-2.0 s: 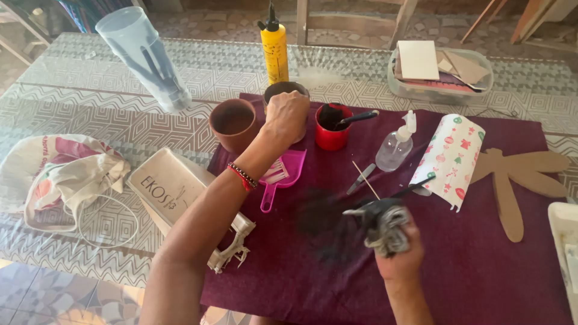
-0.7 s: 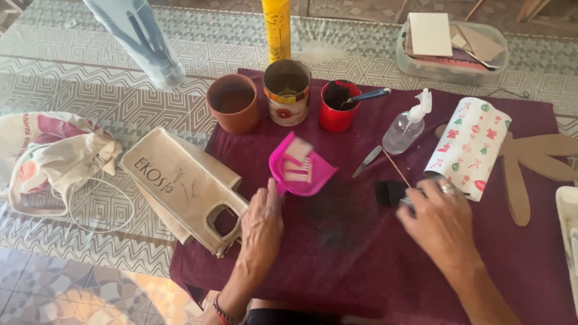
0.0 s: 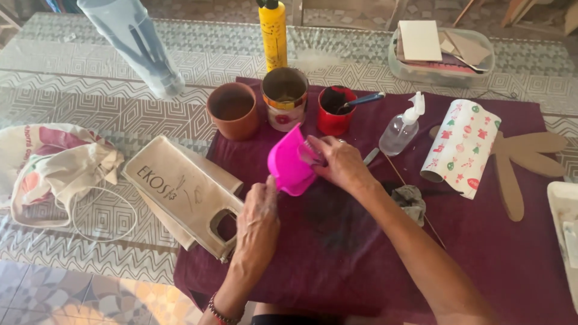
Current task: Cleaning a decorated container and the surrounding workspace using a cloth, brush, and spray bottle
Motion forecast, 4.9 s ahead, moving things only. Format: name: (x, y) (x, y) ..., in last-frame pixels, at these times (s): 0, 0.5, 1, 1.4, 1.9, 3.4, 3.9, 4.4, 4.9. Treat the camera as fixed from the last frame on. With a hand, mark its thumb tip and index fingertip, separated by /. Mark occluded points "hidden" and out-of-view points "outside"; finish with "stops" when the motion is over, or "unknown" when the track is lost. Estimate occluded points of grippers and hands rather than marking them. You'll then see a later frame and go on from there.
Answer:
pink dustpan: (291, 164) (262, 188) (243, 201) (294, 239) (307, 235) (309, 222) (304, 226) (296, 231) (296, 237)
small pink brush with white bristles: (288, 154) (283, 140) (283, 140) (263, 146) hidden (314, 169) (307, 177) (312, 190) (351, 175)
small pink brush with white bristles: (310, 152) (305, 145) (306, 127) (305, 132) stops
left hand: (269, 201)/(273, 179) (243, 227)/(235, 207) (229, 245)/(215, 229) (268, 265)/(262, 247) (292, 263)/(285, 236) (303, 248)/(296, 250) (291, 253)/(287, 253) (275, 255)/(275, 246) (273, 258)/(274, 247)
right hand: (315, 168)/(309, 139) (309, 145)/(311, 137) (272, 160)/(265, 146) (284, 149)/(268, 136) (269, 169)/(239, 170) (309, 167)/(324, 177) (305, 181)/(320, 184) (309, 194)/(318, 198) (350, 177)/(355, 177)

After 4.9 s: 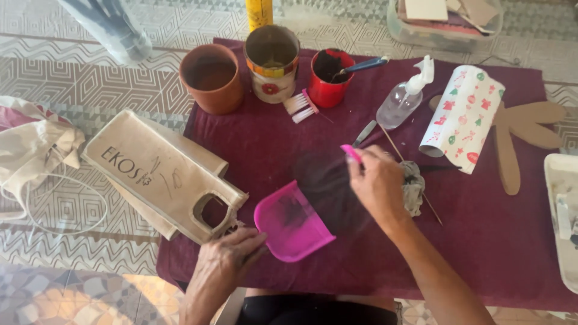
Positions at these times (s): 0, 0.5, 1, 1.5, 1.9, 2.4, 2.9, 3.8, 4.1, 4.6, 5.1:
pink dustpan: (291, 223) (292, 228) (284, 234) (289, 234) (282, 237) (287, 236) (285, 237) (290, 255) (291, 255) (293, 264) (272, 267)
small pink brush with white bristles: (350, 154) (341, 177) (301, 215) (320, 190) (311, 178) (311, 141) (286, 205) (368, 194) (351, 216) (385, 215) (337, 226)
left hand: (267, 247)/(268, 236) (267, 252)/(267, 241) (268, 258)/(265, 248) (267, 261)/(266, 251) (262, 265)/(260, 257) (267, 267)/(266, 257) (267, 266)/(265, 256) (269, 288)/(266, 270) (265, 288)/(266, 270) (268, 296)/(267, 276) (246, 296)/(246, 281)
right hand: (348, 157)/(354, 156) (343, 187)/(352, 192) (298, 223)/(296, 214) (313, 191)/(329, 207) (305, 177)/(321, 193) (308, 144)/(324, 153) (283, 213)/(276, 207) (368, 197)/(371, 198) (353, 222)/(358, 228) (382, 219)/(387, 226) (335, 227)/(345, 243)

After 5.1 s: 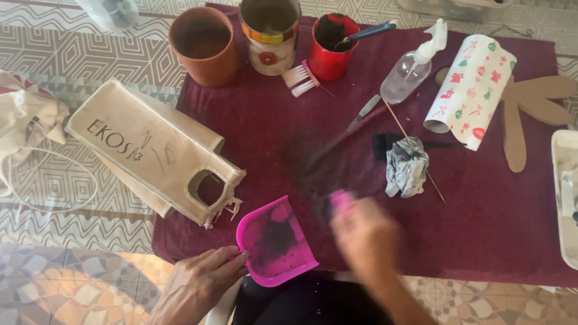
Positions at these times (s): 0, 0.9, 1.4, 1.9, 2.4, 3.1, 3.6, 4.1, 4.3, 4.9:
pink dustpan: (274, 243) (272, 232) (275, 231) (266, 220) (267, 219) (293, 229) (309, 227) (307, 218) (287, 192) (276, 181)
small pink brush with white bristles: (340, 200) (289, 207) (295, 165) (312, 97) (302, 141) (364, 128) (345, 154) (320, 195) (353, 182) (355, 177)
crumpled gray-stained cloth: (406, 167) (406, 167) (406, 167) (406, 167) (406, 167) (406, 167) (406, 167) (406, 167) (406, 167) (448, 167)
thin wooden stick: (414, 150) (414, 150) (414, 150) (414, 150) (414, 150) (414, 150) (414, 150) (414, 150) (414, 150) (425, 131)
left hand: (248, 272)/(247, 257) (247, 266)/(249, 250) (250, 266)/(248, 250) (243, 251)/(241, 241) (239, 254)/(240, 242) (268, 265)/(269, 243) (284, 259)/(285, 240) (288, 251)/(291, 230) (274, 223)/(275, 211) (268, 212)/(266, 204)
right hand: (338, 202)/(349, 218) (288, 219)/(295, 224) (292, 171)/(303, 171) (309, 96)/(321, 108) (295, 146)/(311, 153) (369, 132)/(370, 126) (348, 153)/(356, 171) (328, 200)/(324, 189) (362, 177)/(374, 153) (438, 147)/(443, 137)

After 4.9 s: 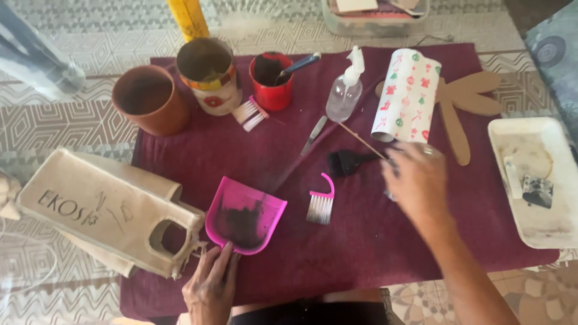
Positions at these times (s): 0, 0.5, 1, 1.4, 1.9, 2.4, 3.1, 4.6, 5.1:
pink dustpan: (244, 217) (243, 217) (257, 213) (257, 213) (257, 213) (257, 213) (257, 213) (257, 213) (251, 211)
crumpled gray-stained cloth: (399, 176) (415, 171) stops
wide black brush: (346, 162) (346, 162) (346, 162) (346, 162) hidden hidden hidden (360, 158) (358, 158)
gray metal tweezers: (313, 135) (311, 135) (361, 138) (354, 154) (363, 148) (339, 156) (343, 163) (335, 126) (335, 126)
left hand: (235, 252)/(231, 244) (239, 254)/(231, 244) (315, 118)/(318, 108) (310, 92)/(311, 91) (314, 93)/(316, 91) (320, 143)/(317, 131) (320, 148)/(314, 134) (227, 253)/(213, 209) (238, 256)/(220, 226)
right hand: (385, 161)/(387, 151) (330, 134)/(318, 136) (351, 138)/(353, 130) (341, 156)/(340, 152) (348, 148)/(353, 145) (325, 161)/(328, 150) (330, 170)/(338, 162) (350, 159)/(351, 149) (321, 214)/(314, 172)

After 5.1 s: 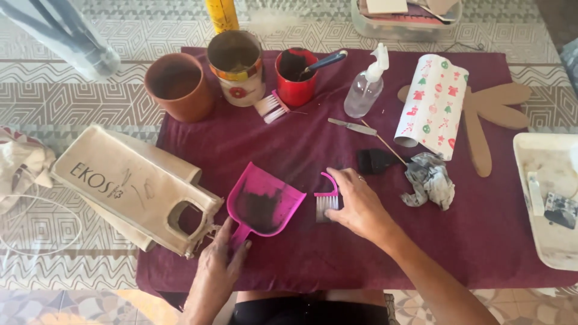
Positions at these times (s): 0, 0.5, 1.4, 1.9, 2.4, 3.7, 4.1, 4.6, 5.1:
pink dustpan: (263, 202) (269, 215) (313, 219) (305, 227) (332, 252) (255, 273) (229, 288) (229, 280) (238, 269)
small pink brush with white bristles: (327, 200) (311, 193) (350, 146) (311, 185) (341, 222) (366, 190) (283, 204) (292, 133) (281, 127)
left hand: (247, 245)/(232, 214) (246, 255)/(240, 240) (300, 250)/(287, 247) (287, 259)/(280, 250) (303, 276)/(301, 259) (230, 307)/(223, 285) (214, 324)/(208, 305) (221, 315)/(215, 299) (232, 305)/(225, 290)
right hand: (331, 213)/(328, 170) (309, 208)/(308, 180) (344, 151)/(352, 152) (309, 194)/(310, 186) (347, 235)/(346, 225) (370, 198)/(372, 189) (285, 200)/(305, 206) (289, 142)/(298, 152) (282, 139)/(284, 136)

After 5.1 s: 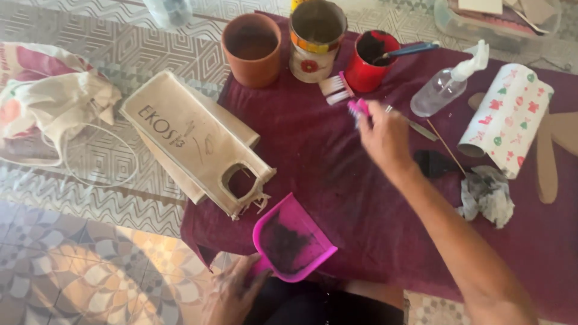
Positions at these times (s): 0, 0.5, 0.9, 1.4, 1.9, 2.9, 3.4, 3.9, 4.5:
pink dustpan: (292, 240) (278, 266) (288, 261) (305, 261) (323, 262) (291, 249) (297, 246) (286, 236) (363, 5)
small pink brush with white bristles: (359, 109) (312, 128) (367, 116) (399, 155) (447, 196) (388, 122) (359, 125) (337, 117) (391, 172)
left hand: (269, 274)/(263, 258) (252, 299)/(246, 281) (257, 295)/(252, 276) (278, 291)/(274, 272) (292, 286)/(291, 268) (266, 280)/(258, 262) (272, 281)/(266, 268) (262, 271)/(253, 258) (339, 46)/(326, 36)
right hand: (354, 122)/(357, 120) (315, 139)/(310, 132) (362, 124)/(361, 118) (396, 168)/(393, 162) (443, 207)/(447, 209) (384, 131)/(388, 124) (357, 141)/(355, 135) (344, 124)/(341, 121) (395, 183)/(392, 171)

